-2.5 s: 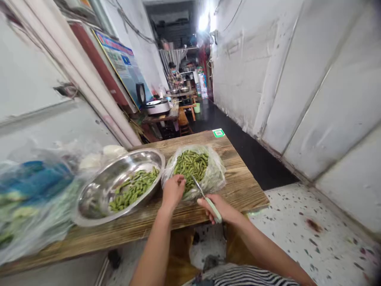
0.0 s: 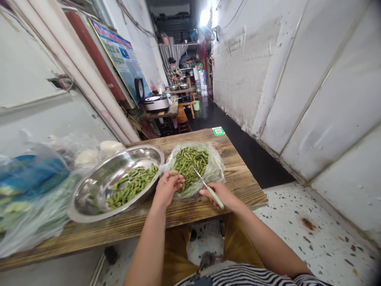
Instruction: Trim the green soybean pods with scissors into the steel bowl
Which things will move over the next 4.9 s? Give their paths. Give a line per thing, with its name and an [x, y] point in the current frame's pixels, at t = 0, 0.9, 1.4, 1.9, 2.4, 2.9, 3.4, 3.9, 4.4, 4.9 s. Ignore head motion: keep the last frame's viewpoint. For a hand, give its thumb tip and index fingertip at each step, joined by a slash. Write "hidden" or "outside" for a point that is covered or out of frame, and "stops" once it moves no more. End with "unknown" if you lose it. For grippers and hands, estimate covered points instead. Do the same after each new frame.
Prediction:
small bunch of green soybean pods: [177, 178] [186, 179] [186, 178] [187, 179] [186, 177] [187, 178] hidden hidden hidden hidden
left hand: [181, 175]/[180, 175] [187, 170]/[188, 176] [190, 174]/[188, 176] [192, 175]/[189, 175] [189, 175]/[187, 173] [191, 176]/[190, 185] [145, 167]/[143, 161] [179, 190]/[185, 190] [178, 189]/[182, 191] [176, 192]/[180, 192]

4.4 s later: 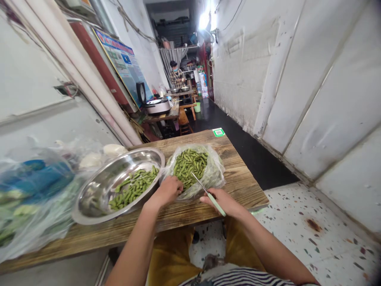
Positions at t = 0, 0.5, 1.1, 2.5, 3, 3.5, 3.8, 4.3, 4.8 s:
left hand: [179, 191]/[182, 192] [176, 193]/[181, 193] [188, 179]/[189, 177] [192, 178]/[191, 175] [187, 173]/[182, 175] [194, 176]/[191, 178] [159, 169]/[156, 168] [182, 192]/[186, 192] [190, 181]/[191, 181]

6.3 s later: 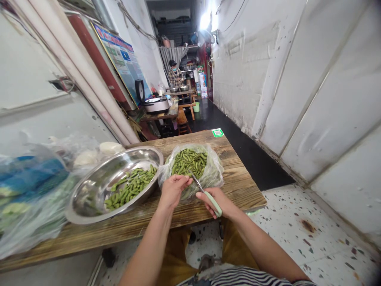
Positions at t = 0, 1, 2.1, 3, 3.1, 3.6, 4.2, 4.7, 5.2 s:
left hand: [191, 176]/[186, 179] [182, 175]/[184, 173] [189, 175]/[186, 173] [150, 169]/[145, 167] [143, 169]/[132, 161] [185, 176]/[184, 176] [189, 175]/[188, 174] [193, 177]/[191, 182] [190, 177]/[188, 176]

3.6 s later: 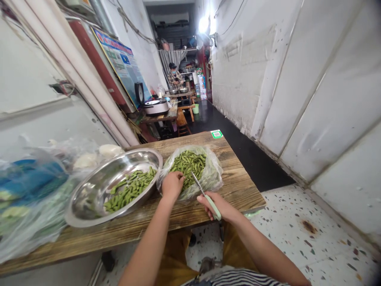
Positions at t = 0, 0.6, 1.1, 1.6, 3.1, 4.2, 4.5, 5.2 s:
left hand: [184, 177]/[184, 177] [188, 177]/[187, 175] [192, 178]/[190, 183] [189, 178]/[187, 178] [192, 176]/[191, 174] [190, 176]/[188, 176] [191, 177]/[190, 178] [191, 177]/[188, 185]

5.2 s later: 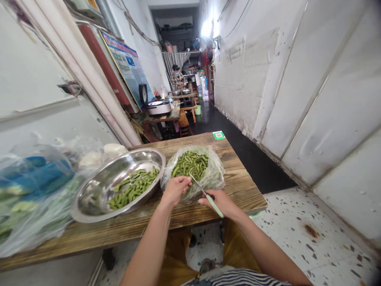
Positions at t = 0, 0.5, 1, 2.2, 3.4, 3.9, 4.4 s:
small bunch of green soybean pods: [189, 181] [187, 173] [188, 176] [190, 180] [189, 180] [190, 182] [135, 168]
left hand: [194, 176]/[191, 185] [190, 174]/[189, 174] [192, 174]/[189, 178] [195, 177]/[192, 180] [194, 179]/[193, 179] [197, 181]/[194, 185] [146, 165]/[141, 160]

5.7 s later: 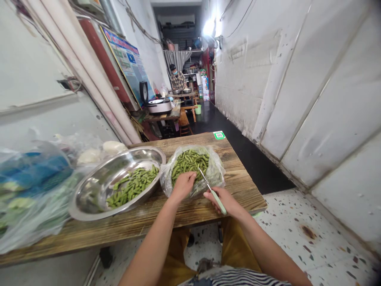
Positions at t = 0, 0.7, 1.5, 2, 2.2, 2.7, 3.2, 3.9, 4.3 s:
left hand: [197, 175]/[198, 181] [197, 173]/[194, 177] [196, 178]/[196, 184] [143, 167]/[138, 159] [176, 171]/[178, 170] [186, 175]/[186, 173] [195, 178]/[192, 178] [196, 180]/[193, 181] [190, 173]/[183, 177]

